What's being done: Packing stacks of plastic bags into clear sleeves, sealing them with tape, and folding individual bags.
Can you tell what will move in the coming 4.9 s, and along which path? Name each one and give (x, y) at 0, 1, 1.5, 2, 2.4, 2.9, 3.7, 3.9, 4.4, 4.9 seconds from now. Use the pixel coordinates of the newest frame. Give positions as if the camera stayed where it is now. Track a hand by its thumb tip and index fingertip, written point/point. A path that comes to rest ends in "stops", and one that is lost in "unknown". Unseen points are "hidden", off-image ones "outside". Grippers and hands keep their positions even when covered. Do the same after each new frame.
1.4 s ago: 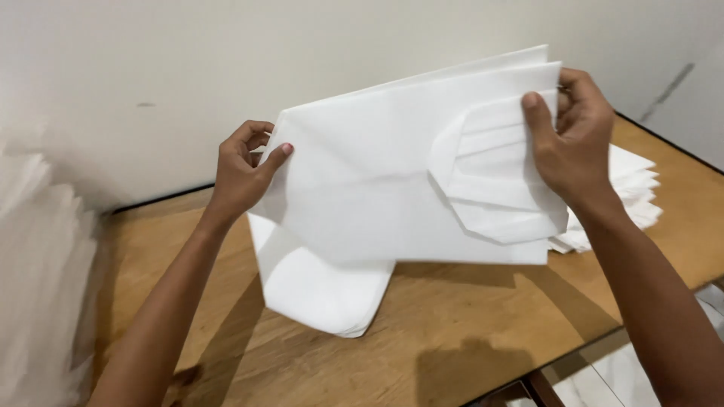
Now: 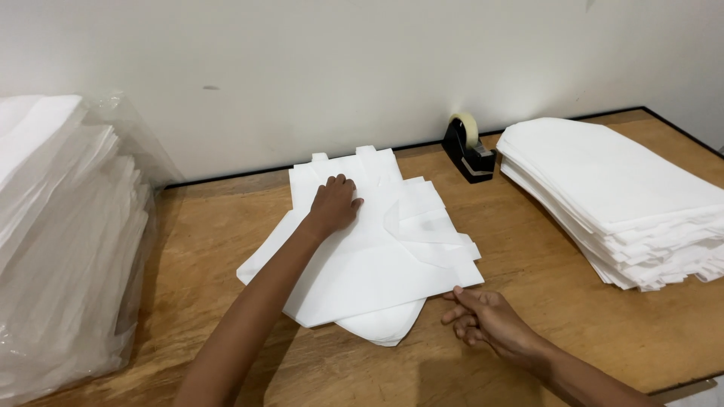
white folded bag with handles: (368, 258) (370, 251) (360, 244) (358, 247) (359, 237) (359, 238) (356, 236) (355, 234) stops
small stack of white bags: (360, 243) (360, 243) (360, 243) (353, 253) (353, 245) (353, 242) (347, 233) (347, 230) (357, 227) (354, 225)
left hand: (359, 199)/(352, 194) (307, 209)/(312, 202) (298, 240)/(277, 225) (312, 315)/(292, 259) (319, 314)/(295, 257) (310, 300)/(288, 247) (312, 300)/(300, 258) (310, 300)/(298, 254) (295, 261)/(306, 258) (303, 262)/(303, 258)
right hand: (455, 286)/(444, 301) (443, 161)/(435, 181) (413, 209)/(421, 196) (422, 290)/(422, 232) (426, 288)/(423, 231) (429, 285)/(423, 232) stops

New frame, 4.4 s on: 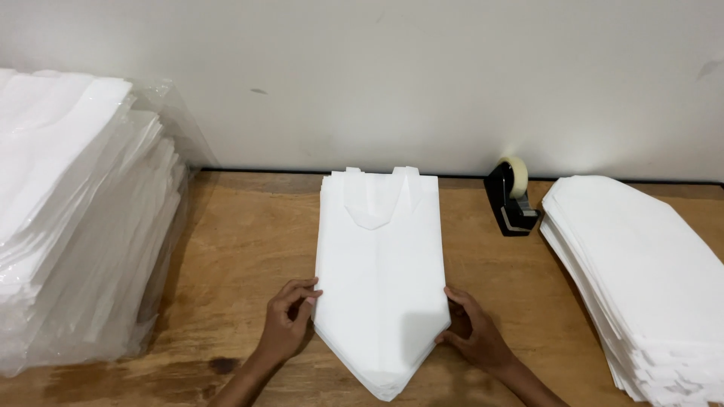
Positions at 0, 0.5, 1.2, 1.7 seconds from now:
left hand: (311, 298)/(323, 294) (319, 301)/(319, 294) (320, 299)/(324, 287) (332, 278)/(332, 255)
right hand: (436, 339)/(446, 289) (437, 339)/(444, 288) (441, 308)/(450, 269) (425, 283)/(429, 264)

